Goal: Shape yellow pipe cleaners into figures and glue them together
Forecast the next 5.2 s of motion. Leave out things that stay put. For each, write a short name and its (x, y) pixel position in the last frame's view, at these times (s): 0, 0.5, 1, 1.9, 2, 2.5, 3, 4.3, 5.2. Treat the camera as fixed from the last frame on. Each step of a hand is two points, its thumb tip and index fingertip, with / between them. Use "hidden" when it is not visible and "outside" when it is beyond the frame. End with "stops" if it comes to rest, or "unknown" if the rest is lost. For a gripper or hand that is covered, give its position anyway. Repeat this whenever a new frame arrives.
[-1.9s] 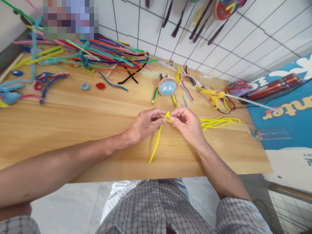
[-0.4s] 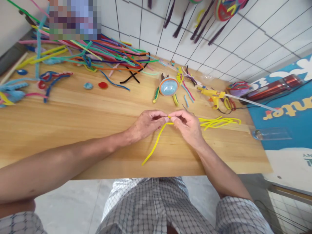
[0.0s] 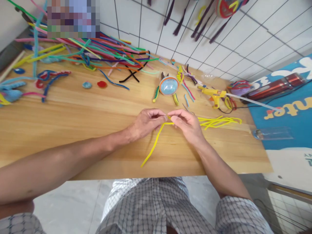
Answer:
left hand: (168, 119)/(165, 123) (169, 117)/(164, 120) (171, 116)/(164, 120) (169, 117)/(165, 120) (169, 117)/(164, 120) (169, 117)/(164, 120) (169, 117)/(164, 120) (172, 119)/(168, 120) (167, 121)/(167, 112)
right hand: (171, 117)/(168, 116) (180, 108)/(183, 116) (185, 105)/(187, 117) (190, 106)/(191, 106) (189, 107)/(191, 106) (190, 108)/(193, 103) (201, 99)/(195, 105) (171, 114)/(172, 118) (174, 112)/(175, 114)

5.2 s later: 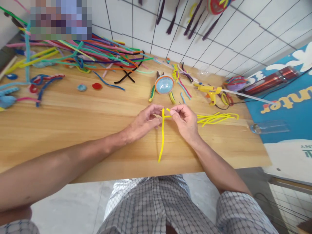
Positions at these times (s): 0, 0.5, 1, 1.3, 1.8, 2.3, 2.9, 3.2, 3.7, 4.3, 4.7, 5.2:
bent yellow pipe cleaner: (163, 126) (159, 123) (158, 122) (157, 123) (157, 124) (157, 124) (157, 124) (157, 124) (157, 124) (158, 123) (159, 121) (160, 119)
yellow hot glue gun: (210, 90) (210, 90) (212, 91) (211, 90) (198, 103) (193, 103) (192, 103) (192, 103) (191, 104) (211, 91) (207, 90) (205, 89)
left hand: (164, 120)/(164, 110) (167, 116)/(162, 118) (166, 113)/(160, 118) (164, 113)/(158, 117) (161, 115)/(159, 118) (162, 116)/(160, 119) (162, 116)/(159, 119) (163, 115)/(160, 119) (163, 115)/(159, 119) (169, 115)/(161, 120) (169, 113)/(161, 118) (165, 112)/(161, 113)
right hand: (170, 110)/(171, 112) (186, 100)/(183, 106) (210, 98)/(216, 96) (209, 97)/(211, 94) (186, 107)/(189, 106) (184, 108)/(187, 108) (185, 108)/(186, 109) (184, 109)/(186, 109) (185, 110)/(185, 109) (206, 96)/(208, 94) (207, 101)/(214, 98) (165, 107)/(166, 108)

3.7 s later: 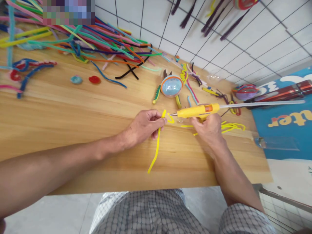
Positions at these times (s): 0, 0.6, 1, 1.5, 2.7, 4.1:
bent yellow pipe cleaner: (159, 131) (161, 130) (163, 129) (164, 126) (155, 123) (155, 129)
yellow hot glue gun: (199, 111) (220, 98) (217, 96) (219, 97) stops
left hand: (167, 122)/(162, 126) (175, 123)/(164, 126) (175, 121)/(165, 125) (171, 119)/(165, 119) (169, 117)/(164, 117) (169, 120)/(164, 121)
right hand: (191, 116)/(191, 115) (214, 102)/(216, 101) (215, 107)/(222, 106) (171, 113)/(171, 114) (175, 114)/(174, 118) (176, 115)/(174, 118)

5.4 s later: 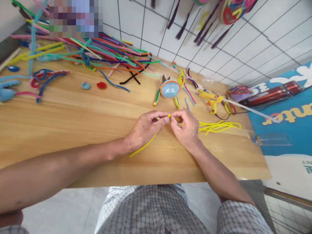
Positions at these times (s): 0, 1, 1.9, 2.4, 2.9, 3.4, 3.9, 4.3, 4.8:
bent yellow pipe cleaner: (156, 134) (175, 132) (169, 132) (167, 128) (172, 129) (170, 118) (185, 130) (203, 141) (196, 140)
left hand: (170, 120)/(171, 118) (174, 118)/(167, 122) (173, 121)/(167, 124) (170, 114)/(163, 120) (170, 115)/(164, 122) (169, 117)/(161, 122) (178, 119)/(174, 111) (205, 131)/(191, 117) (193, 128)/(182, 117)
right hand: (173, 117)/(171, 119) (172, 118)/(171, 119) (171, 120)/(170, 121) (170, 119)/(170, 116) (166, 119)/(167, 124) (164, 122)/(168, 126) (180, 123)/(175, 124) (202, 134)/(192, 134) (191, 130)/(185, 133)

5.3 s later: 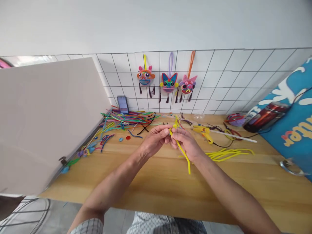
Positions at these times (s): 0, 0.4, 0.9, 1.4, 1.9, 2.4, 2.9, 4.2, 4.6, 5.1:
bent yellow pipe cleaner: (178, 142) (170, 133) (170, 134) (171, 133) (170, 134) (170, 134) (171, 135) (175, 128) (172, 116) (167, 114)
left hand: (168, 131)/(171, 127) (161, 123)/(165, 122) (163, 124)/(166, 123) (163, 124)/(168, 122) (163, 124)/(167, 121) (163, 124)/(166, 120) (162, 120)/(161, 128) (167, 126)/(165, 131) stops
right hand: (170, 134)/(172, 136) (164, 126)/(166, 130) (166, 128)/(166, 130) (166, 127)/(166, 130) (165, 127)/(166, 130) (165, 127)/(166, 129) (165, 127)/(169, 134) (168, 126)/(168, 128) stops

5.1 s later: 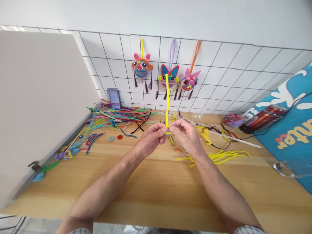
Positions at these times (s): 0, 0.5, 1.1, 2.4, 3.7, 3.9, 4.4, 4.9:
bent yellow pipe cleaner: (168, 114) (166, 115) (167, 117) (164, 114) (166, 122) (166, 143) stops

